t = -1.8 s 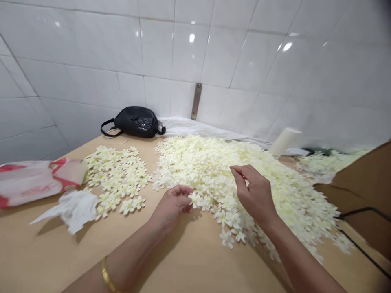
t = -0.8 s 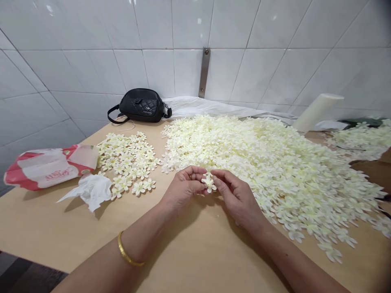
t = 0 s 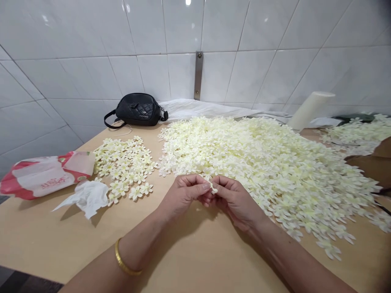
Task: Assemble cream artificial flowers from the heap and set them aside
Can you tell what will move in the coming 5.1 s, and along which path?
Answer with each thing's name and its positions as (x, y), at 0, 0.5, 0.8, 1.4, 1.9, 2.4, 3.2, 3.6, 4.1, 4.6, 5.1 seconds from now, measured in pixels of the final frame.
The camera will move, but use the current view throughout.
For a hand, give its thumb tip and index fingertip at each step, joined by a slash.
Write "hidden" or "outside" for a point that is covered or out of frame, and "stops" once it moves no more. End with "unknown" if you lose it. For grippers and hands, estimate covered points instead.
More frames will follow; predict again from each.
left hand: (212, 185)/(210, 193) (209, 185)/(207, 191) (213, 187)/(214, 192) (211, 187)/(211, 192) (211, 186)/(210, 192) (209, 183)/(206, 190) (202, 187)/(201, 185) (210, 183)/(207, 186) (211, 184)/(205, 193) (209, 182)/(203, 188) (212, 183)/(208, 191)
right hand: (210, 182)/(211, 190) (213, 187)/(203, 187) (214, 186)/(206, 187) (214, 188)/(204, 191) (217, 189)/(207, 193) (216, 192)/(209, 197) (220, 177)/(219, 182) (216, 185)/(211, 189) (216, 184)/(211, 185) (216, 187)/(207, 185) (221, 179)/(221, 186)

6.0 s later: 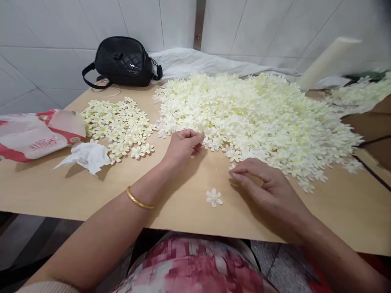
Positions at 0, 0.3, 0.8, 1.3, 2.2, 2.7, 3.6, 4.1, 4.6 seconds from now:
stack of cream artificial flowers: (207, 141) (208, 139) (210, 137) (201, 135) (208, 137) (207, 137) (208, 138) (207, 135) (205, 135)
single cream artificial flower: (214, 197) (212, 196) (257, 98) hidden hidden hidden hidden hidden hidden
single cream artificial flower: hidden hidden hidden hidden hidden hidden hidden (224, 126) (260, 76)
left hand: (206, 136)/(201, 141) (207, 135)/(201, 141) (206, 136)/(202, 137) (206, 137)/(199, 129) (211, 135)/(206, 128) (208, 136)/(204, 129) (208, 145)/(204, 129) (204, 138)/(200, 131) (202, 136)/(198, 131)
right hand: (239, 173)/(235, 178) (218, 197)/(216, 196) (263, 96)/(262, 99) (210, 137)/(203, 138) (215, 139)/(210, 146) (215, 139)/(207, 143) (215, 138)/(214, 148) (231, 123)/(229, 130) (267, 74)/(258, 79)

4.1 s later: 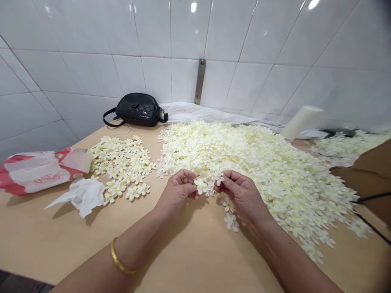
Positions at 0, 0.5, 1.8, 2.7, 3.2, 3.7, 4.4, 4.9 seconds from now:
single cream artificial flower: (217, 177) (245, 136) hidden hidden hidden hidden hidden hidden
right hand: (222, 176)/(221, 181) (250, 136)/(244, 138) (208, 191)/(202, 195) (214, 182)/(211, 186) (242, 147)/(236, 141) (204, 190)/(198, 196) (209, 186)/(205, 192) (247, 157)/(241, 159)

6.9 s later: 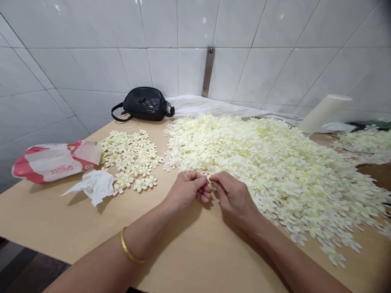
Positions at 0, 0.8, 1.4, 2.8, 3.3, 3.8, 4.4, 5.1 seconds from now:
stack of cream artificial flowers: (208, 177) (216, 182) (212, 179) (213, 185) (214, 186) (214, 187) (216, 186) (215, 184)
left hand: (210, 177)/(208, 185) (216, 182)/(212, 192) (218, 182)/(216, 192) (217, 187)/(218, 192) stops
right hand: (218, 184)/(210, 185) (233, 192)/(230, 198) (222, 186)/(213, 180) (221, 187)/(210, 190) (221, 187)/(212, 191) (220, 188)/(211, 190) (223, 186)/(215, 192) (221, 188)/(214, 192)

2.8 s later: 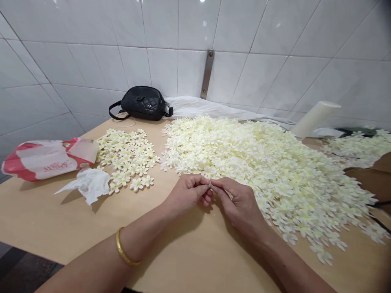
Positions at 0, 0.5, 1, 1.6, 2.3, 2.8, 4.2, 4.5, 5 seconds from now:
left hand: (214, 187)/(214, 192) (214, 186)/(213, 193) (217, 187)/(215, 196) (214, 190)/(215, 196) (216, 188)/(212, 194) (209, 183)/(207, 189) (213, 184)/(212, 191) (214, 185)/(211, 191) (209, 181)/(205, 187)
right hand: (217, 187)/(206, 190) (217, 187)/(208, 192) (216, 188)/(207, 190) (219, 187)/(212, 192) (218, 189)/(211, 192) (228, 175)/(224, 179) (215, 184)/(209, 193) (216, 183)/(210, 195) (229, 171)/(225, 175)

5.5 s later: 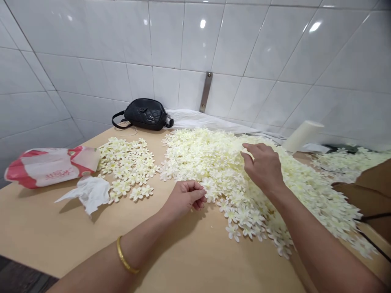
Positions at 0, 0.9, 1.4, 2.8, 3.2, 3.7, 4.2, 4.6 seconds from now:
stack of cream artificial flowers: (210, 194) (209, 199) (208, 195) (210, 169) (222, 146) hidden hidden hidden
left hand: (208, 191)/(203, 198) (210, 200)/(210, 205) (205, 199)/(205, 201) (207, 167)/(206, 170) (220, 146)/(218, 147) (180, 185)/(182, 192) (138, 206)/(142, 193) (151, 205)/(151, 207)
right hand: (243, 156)/(238, 150) (214, 199)/(205, 203) (216, 193)/(210, 196) (195, 248)/(193, 254) (202, 228)/(200, 239) (201, 240)/(195, 245) (195, 242)/(187, 240) (193, 240)/(187, 235)

